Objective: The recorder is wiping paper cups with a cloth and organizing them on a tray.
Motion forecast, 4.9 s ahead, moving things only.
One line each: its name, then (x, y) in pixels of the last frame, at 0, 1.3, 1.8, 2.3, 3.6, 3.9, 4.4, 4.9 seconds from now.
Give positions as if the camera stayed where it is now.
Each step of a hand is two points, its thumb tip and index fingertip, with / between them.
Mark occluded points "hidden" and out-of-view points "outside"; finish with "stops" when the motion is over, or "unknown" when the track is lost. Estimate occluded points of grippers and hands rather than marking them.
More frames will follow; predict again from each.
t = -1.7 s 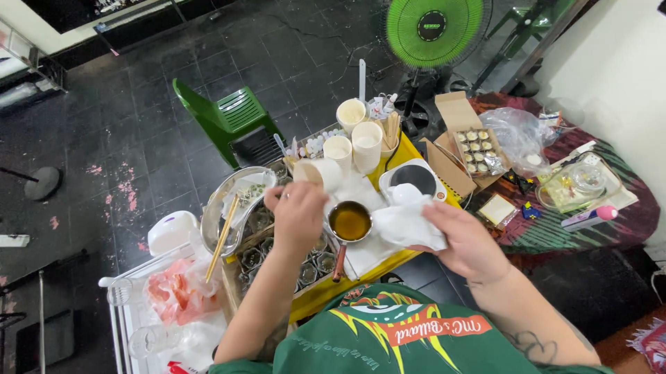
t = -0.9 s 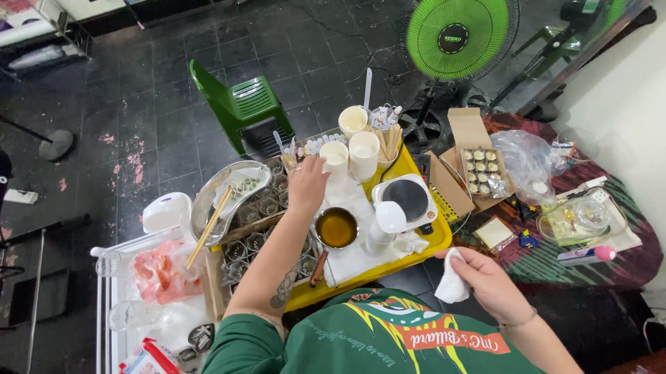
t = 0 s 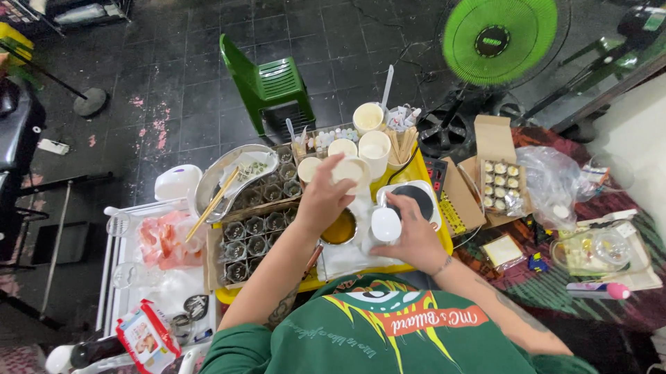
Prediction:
white wiping cloth: hidden (456, 230) (369, 214) (366, 232) (352, 258) (351, 235) (338, 251) (335, 246)
white paper cup: (351, 175) (347, 207) (345, 227) (333, 233) (328, 224) (341, 238) (338, 248) (335, 246)
left hand: (351, 194)/(351, 186) (360, 228)/(333, 179) (355, 245)/(358, 209) (356, 268)/(340, 221) (318, 237)/(322, 199) (325, 219)/(355, 219) (329, 216)/(352, 230) (320, 208)/(340, 214)
right hand: (372, 253)/(388, 194) (444, 245)/(427, 192) (387, 229)/(373, 214) (363, 256)/(350, 245) (346, 256)/(343, 244) (360, 264)/(344, 257) (353, 264)/(336, 261) (352, 264)/(331, 257)

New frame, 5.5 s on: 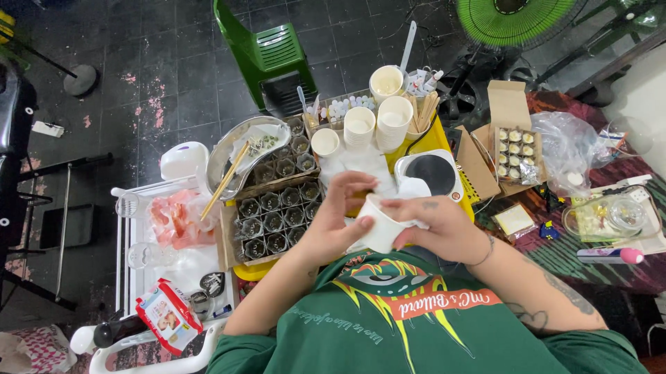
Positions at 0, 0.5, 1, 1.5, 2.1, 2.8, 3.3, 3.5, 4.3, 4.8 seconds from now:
white wiping cloth: (401, 216) (388, 191) (393, 190) (437, 183) (428, 200) (475, 210) (476, 205) (504, 177) (420, 175) (421, 180)
white paper cup: (379, 225) (386, 210) (412, 221) (382, 194) (332, 136) (327, 138) stops
white paper cup: (359, 123) (359, 123) (359, 123) (359, 123) (359, 123) (359, 123) (351, 105) (361, 121) (419, 202) (408, 197)
left hand: (367, 214)/(361, 174) (380, 216)/(384, 204) (394, 247)/(407, 254) (373, 224)/(369, 222) (335, 162)/(336, 163) (354, 142)/(350, 122) (359, 128)/(350, 126) (364, 139)/(355, 139) (408, 228)/(409, 217) (401, 215)/(402, 205)
right hand: (397, 244)/(398, 231) (404, 226)/(383, 220) (419, 192)/(392, 190) (464, 192)/(444, 183) (453, 199)/(436, 182) (503, 214)/(486, 200) (502, 207)/(485, 193) (519, 187)/(508, 169) (433, 177)/(410, 173) (440, 211)/(428, 196)

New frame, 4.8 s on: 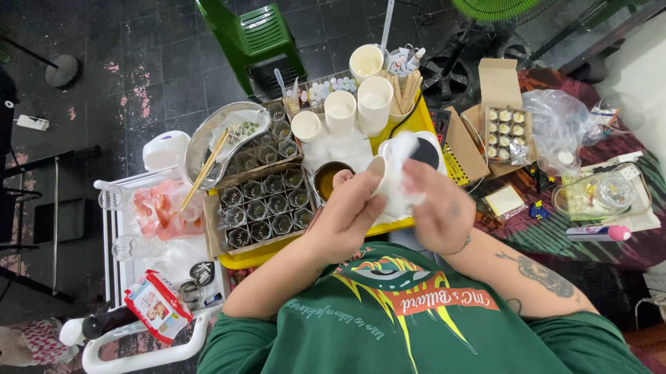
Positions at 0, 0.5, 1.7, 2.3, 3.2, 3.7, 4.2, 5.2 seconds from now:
white wiping cloth: (402, 166) (417, 218) hidden (444, 175) (368, 199) hidden hidden hidden
white paper cup: (386, 183) (368, 181) (367, 138) (355, 179) (351, 205) (341, 199) (346, 173) (375, 196)
left hand: (383, 203)/(384, 193) (367, 211)/(367, 211) (374, 163)/(367, 149) (367, 204)/(345, 156) (331, 181)/(350, 176) (326, 214)/(338, 181) (364, 206)/(348, 180) (343, 164)/(373, 170)
right hand: (421, 197)/(409, 182) (428, 215)/(420, 203) (362, 213)/(373, 172) (462, 172)/(455, 163) (376, 225)/(350, 213) (354, 237)/(344, 212) (367, 199)/(365, 190) (395, 202)/(373, 206)

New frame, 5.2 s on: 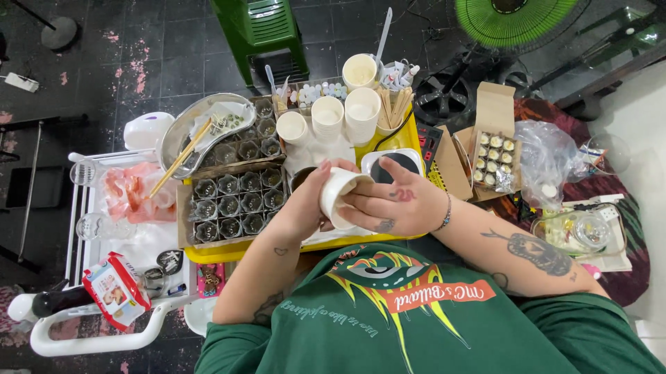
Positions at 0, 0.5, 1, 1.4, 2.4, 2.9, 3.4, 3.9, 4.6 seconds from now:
white wiping cloth: hidden hidden (338, 168) (331, 179) (298, 155) (362, 217) (390, 221) (390, 218) (393, 209)
white paper cup: (344, 197) (366, 162) (338, 142) (302, 167) (246, 171) (236, 88) (284, 100) (275, 96) (275, 96)
white paper cup: (327, 112) (327, 112) (327, 112) (327, 112) (327, 112) (327, 112) (327, 112) (333, 83) (307, 112)
left hand: (319, 160)/(350, 171) (364, 199)/(338, 166) (300, 167)/(328, 138) (302, 176)/(328, 168) (298, 204)/(298, 201) (289, 126)/(289, 124) (312, 130)/(308, 121) (327, 111)/(343, 101) (328, 143)/(320, 122)
right hand: (364, 206)/(341, 207) (372, 203)/(354, 176) (350, 192)/(328, 191) (336, 211)/(318, 206) (323, 192)/(311, 171) (386, 210)/(372, 196) (419, 215)/(407, 203) (419, 211)/(406, 199) (376, 220)/(391, 190)

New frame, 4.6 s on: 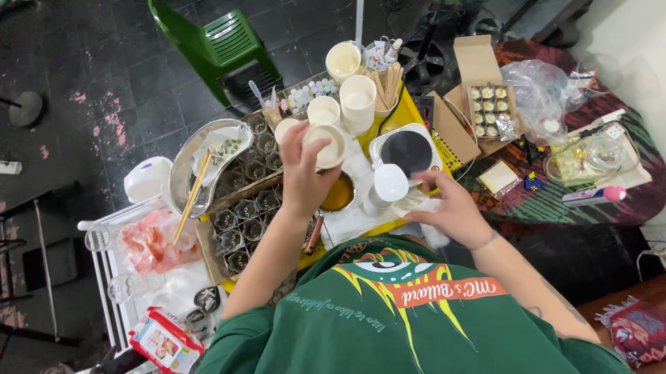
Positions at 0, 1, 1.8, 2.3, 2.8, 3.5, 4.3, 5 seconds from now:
white wiping cloth: (420, 206) hidden (436, 126) (406, 153) (377, 178) (386, 175) hidden hidden
white paper cup: (325, 146) (366, 147) (364, 186) (344, 213) (347, 205) (355, 205) (352, 186) (378, 203)
left hand: (338, 161)/(327, 146) (371, 160)/(366, 135) (384, 205)/(341, 137) (358, 210)/(347, 180) (372, 204)/(347, 177) (378, 203)/(355, 176) (332, 167)/(344, 153) (345, 191)/(368, 186)
right hand: (408, 221)/(412, 188) (374, 225)/(376, 168) (448, 109)/(464, 90) (383, 221)/(364, 212) (380, 188)/(379, 170) (393, 196)/(399, 185) (368, 217)/(374, 195) (389, 209)/(383, 216)

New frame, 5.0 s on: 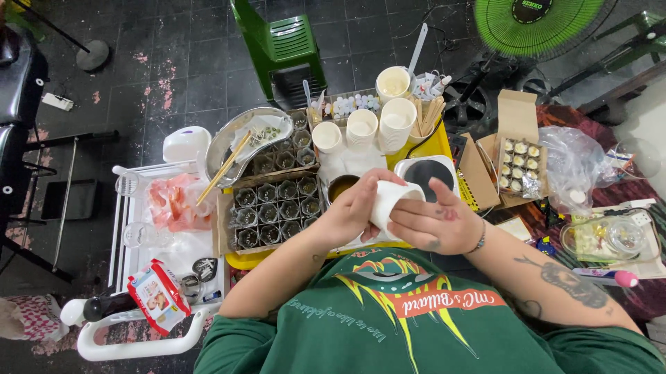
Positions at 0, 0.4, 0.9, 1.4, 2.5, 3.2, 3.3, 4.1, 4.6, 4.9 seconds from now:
white wiping cloth: hidden hidden hidden (390, 209) hidden (469, 241) (477, 245) (465, 239) (464, 227) (483, 196)
white paper cup: (396, 207) (392, 191) (384, 188) (388, 219) (414, 230) (327, 133) (325, 133) (319, 134) (319, 134) hidden
white paper cup: (362, 126) (362, 126) (362, 126) (362, 126) (362, 126) (362, 126) (362, 126) (363, 125) (354, 112) (364, 106)
left hand: (364, 193)/(386, 195) (380, 208)/(381, 166) (398, 228)/(381, 174) (376, 203)/(388, 182) (397, 244)/(417, 253) (331, 152)/(337, 150) (328, 148)/(333, 147) (352, 146)/(360, 142) (354, 133)/(353, 130) (346, 125)/(342, 126)
right hand: (402, 221)/(394, 226) (399, 219)/(394, 219) (392, 213)/(397, 201) (406, 236)/(412, 230) (418, 191)/(395, 200) (488, 227)/(471, 218) (497, 233)/(481, 224) (484, 226)/(470, 219) (482, 214)/(467, 207) (505, 186)/(488, 177)

